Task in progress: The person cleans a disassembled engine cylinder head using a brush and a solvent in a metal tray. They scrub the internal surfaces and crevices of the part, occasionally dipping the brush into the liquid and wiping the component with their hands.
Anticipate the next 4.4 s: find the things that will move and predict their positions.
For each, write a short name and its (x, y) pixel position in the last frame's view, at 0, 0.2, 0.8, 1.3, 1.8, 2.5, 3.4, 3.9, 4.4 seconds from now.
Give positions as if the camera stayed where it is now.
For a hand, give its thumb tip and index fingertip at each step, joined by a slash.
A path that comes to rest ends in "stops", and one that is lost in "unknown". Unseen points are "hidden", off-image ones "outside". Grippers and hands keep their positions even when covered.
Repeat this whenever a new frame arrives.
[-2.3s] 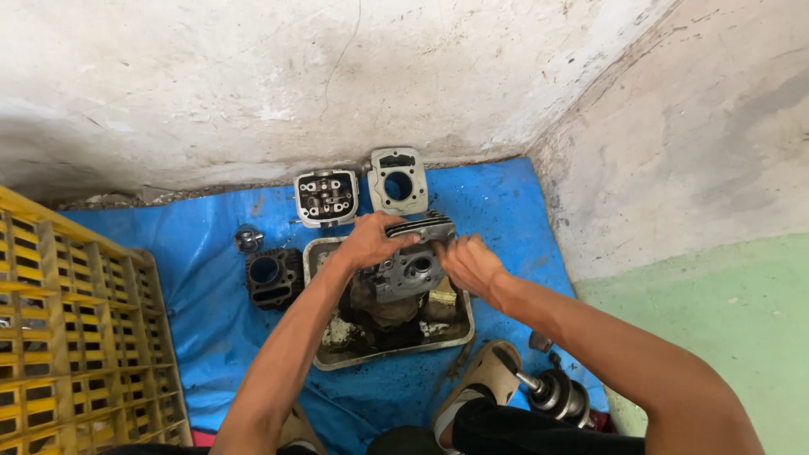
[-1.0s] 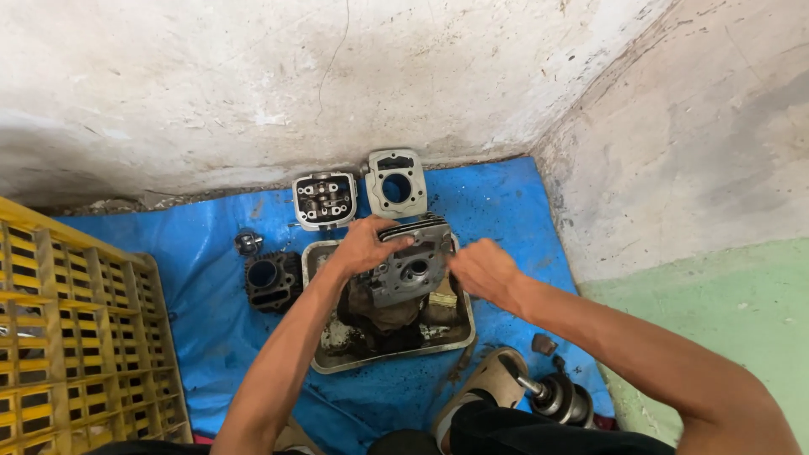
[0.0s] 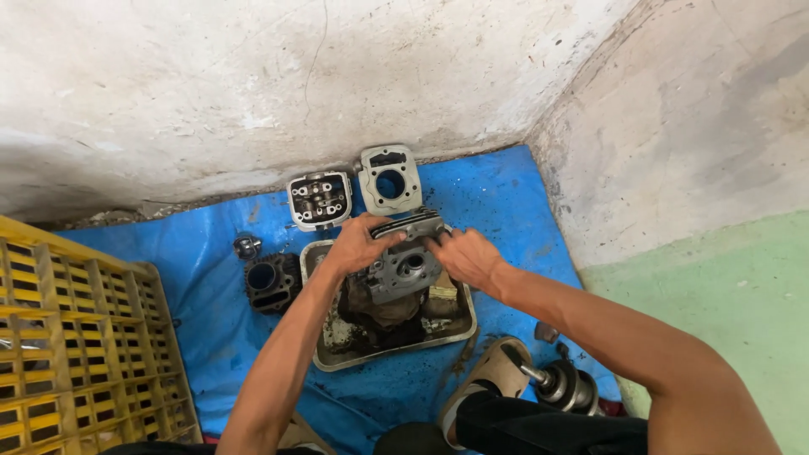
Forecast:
dark oily rag: (397, 332) (397, 332) (397, 332) (397, 332) (397, 332) (400, 334) (451, 326) (406, 283) (410, 284)
small scrubbing tool: (436, 238) (462, 264) hidden hidden (446, 283) hidden hidden hidden hidden
right hand: (446, 253)/(427, 236) (482, 275)/(467, 266) (406, 263)/(403, 248) (396, 256)/(397, 242) (430, 285)/(425, 279) (419, 332)/(423, 328) (450, 313)/(455, 304) (415, 273)/(413, 240) (412, 278)/(414, 265)

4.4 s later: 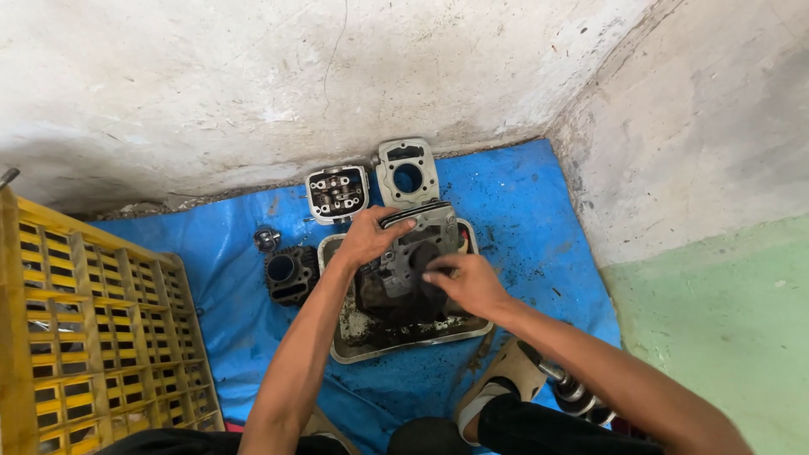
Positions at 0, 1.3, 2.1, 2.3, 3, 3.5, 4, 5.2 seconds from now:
dark oily rag: (427, 282) (422, 282) (425, 285) (420, 284) (420, 288) (412, 288) stops
right hand: (429, 275)/(431, 263) (429, 268)/(428, 252) (412, 273)/(415, 255) (428, 264)/(430, 246) (412, 278)/(414, 260) (405, 285)/(407, 255) (401, 283)/(405, 254) (413, 275)/(413, 256)

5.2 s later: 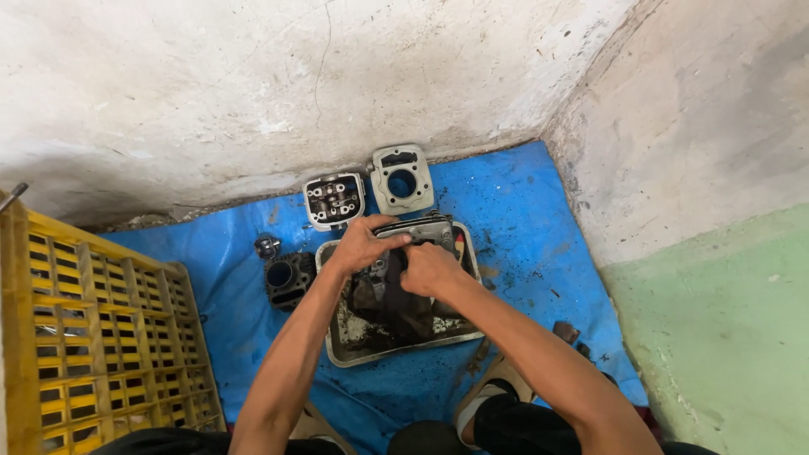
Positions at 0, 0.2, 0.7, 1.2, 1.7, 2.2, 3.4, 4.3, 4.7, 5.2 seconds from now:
right hand: (407, 279)/(408, 261) (427, 277)/(431, 259) (404, 291)/(400, 255) (401, 281)/(399, 252) (417, 272)/(422, 265) (432, 272)/(436, 260) (444, 266)/(447, 265) (428, 269)/(431, 258) stops

